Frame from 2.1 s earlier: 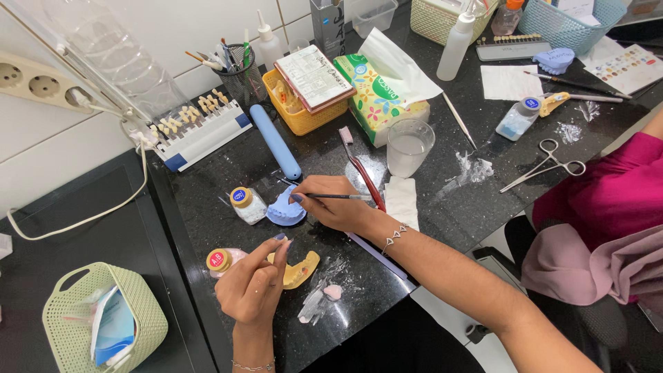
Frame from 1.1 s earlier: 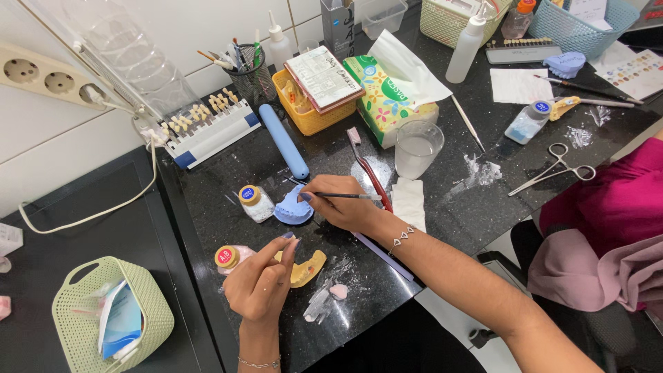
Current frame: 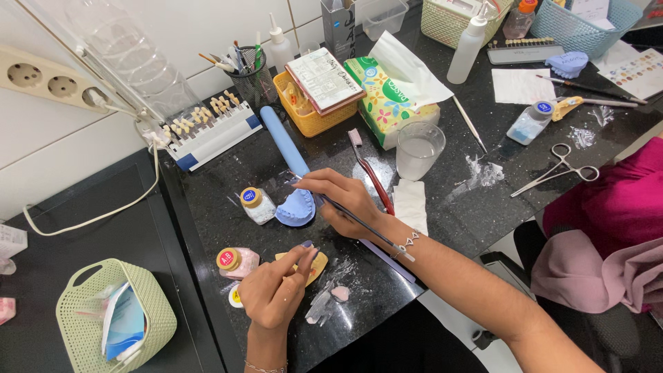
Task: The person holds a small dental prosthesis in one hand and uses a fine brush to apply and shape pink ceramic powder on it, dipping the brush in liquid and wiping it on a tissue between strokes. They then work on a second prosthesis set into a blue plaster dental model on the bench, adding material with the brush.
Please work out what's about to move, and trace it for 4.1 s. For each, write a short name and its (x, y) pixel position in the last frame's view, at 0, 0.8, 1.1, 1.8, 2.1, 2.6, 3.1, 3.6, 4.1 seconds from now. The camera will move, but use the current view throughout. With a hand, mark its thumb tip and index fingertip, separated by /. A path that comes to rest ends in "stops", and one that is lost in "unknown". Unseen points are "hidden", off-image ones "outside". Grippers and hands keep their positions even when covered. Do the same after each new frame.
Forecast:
small ivory dental crown: (313, 248) (290, 316) (284, 327) (286, 324) (314, 325) (357, 334) (338, 336) (306, 319) (305, 320)
black brush with fine pink-stained tip: (354, 219) (421, 168) (451, 104) (462, 237) (444, 256) (455, 248) (450, 250) (359, 200) (340, 213)
left hand: (313, 252)/(290, 286) (283, 320)/(270, 342) (276, 330)/(268, 348) (276, 324)/(270, 344) (298, 338)/(303, 332) (345, 331)/(330, 353) (324, 338)/(317, 349) (295, 330)/(296, 326) (297, 329)/(296, 324)
right hand: (326, 199)/(302, 184) (402, 169)/(405, 158) (450, 115)/(450, 117) (463, 224)/(457, 218) (464, 226)/(453, 209) (471, 223)/(465, 222) (457, 227)/(454, 219) (416, 218)/(432, 220) (400, 241)/(393, 221)

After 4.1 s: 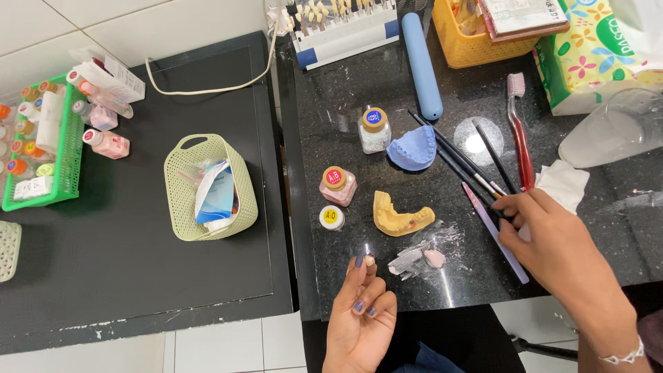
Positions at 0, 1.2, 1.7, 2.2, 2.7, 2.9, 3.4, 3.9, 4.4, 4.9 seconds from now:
small ivory dental crown: (369, 261) (450, 353) (450, 344) (437, 322) (429, 301) (428, 300) (419, 311) (420, 332) stops
thin black brush with small yellow tip: (479, 191) (491, 365) outside (504, 362) (471, 349) (472, 350) (503, 351) (478, 366) (474, 367) outside
left hand: (359, 266)/(358, 261) (436, 345)/(403, 319) (436, 337)/(400, 316) (427, 317)/(395, 308) (419, 295)/(394, 305) (419, 294)/(393, 305) (405, 297)/(398, 301) (411, 306)/(407, 320) stops
right hand: (505, 227)/(506, 203) outside/(508, 368) outside/(513, 371) outside/(510, 362) (475, 366)/(468, 354) (474, 366)/(465, 354) (502, 361)/(511, 354) outside/(491, 367) outside/(482, 371) outside/(497, 371)

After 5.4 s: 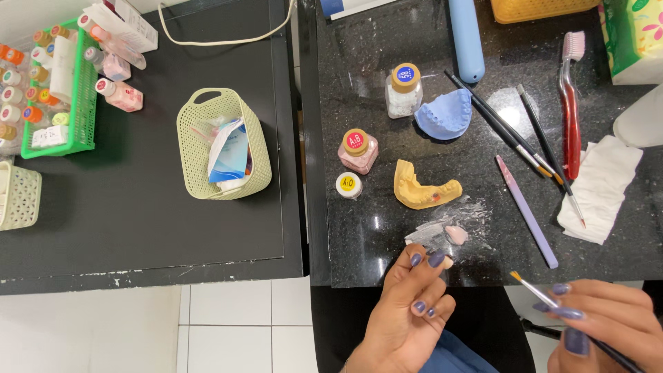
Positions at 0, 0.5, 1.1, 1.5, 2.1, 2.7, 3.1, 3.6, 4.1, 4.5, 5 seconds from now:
small ivory dental crown: (446, 262) (435, 254) (420, 247) (416, 248) (426, 252) (470, 331) (470, 340) (473, 344) (468, 339) (444, 315) (437, 306)
black brush with fine pink-stained tip: (551, 155) (551, 155) (551, 155) (545, 151) (662, 212) (585, 343) (563, 370) (575, 355) (608, 300) (583, 181) (554, 149)
thin black brush with small yellow tip: (586, 331) (518, 203) (468, 185) stops
left hand: (433, 259)/(417, 263) (422, 255)/(412, 257) (404, 247)/(402, 248) (401, 247)/(400, 251) (413, 253)/(405, 258) (456, 319)/(432, 292) (458, 326)/(436, 295) (461, 329)/(439, 298) (455, 327)/(433, 295) (432, 307)/(410, 282) (429, 298)/(406, 277)
right hand: (558, 328)/(564, 314) (523, 252)/(542, 266) (581, 192)/(586, 174) (555, 189)/(567, 167) (623, 213)/(628, 200) (610, 342)/(577, 328) (563, 359)/(575, 358) (562, 353)/(573, 349) (619, 274)/(600, 291) (567, 194)/(596, 206) (491, 193)/(507, 190)

